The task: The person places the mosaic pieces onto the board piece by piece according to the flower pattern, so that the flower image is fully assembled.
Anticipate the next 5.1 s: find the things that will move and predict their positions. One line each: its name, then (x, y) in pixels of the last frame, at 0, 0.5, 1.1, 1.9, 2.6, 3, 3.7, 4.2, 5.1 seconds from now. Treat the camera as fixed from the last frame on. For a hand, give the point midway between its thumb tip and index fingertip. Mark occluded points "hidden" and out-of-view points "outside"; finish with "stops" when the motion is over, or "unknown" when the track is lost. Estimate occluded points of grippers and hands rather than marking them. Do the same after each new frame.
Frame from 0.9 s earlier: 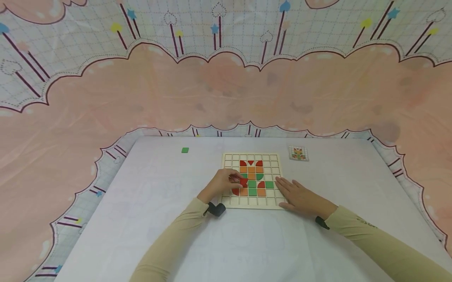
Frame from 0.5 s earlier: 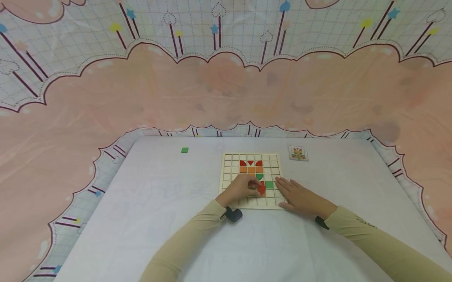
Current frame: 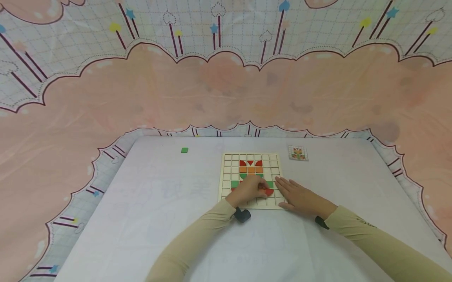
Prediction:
green square mosaic tile: (184, 150) (184, 150) (184, 150) (184, 150) (185, 150) (187, 154) (189, 156) (211, 167) (251, 197)
left hand: (264, 194) (266, 193) (263, 192) (209, 155) (182, 151) (182, 154) (184, 157) (206, 168) (245, 197)

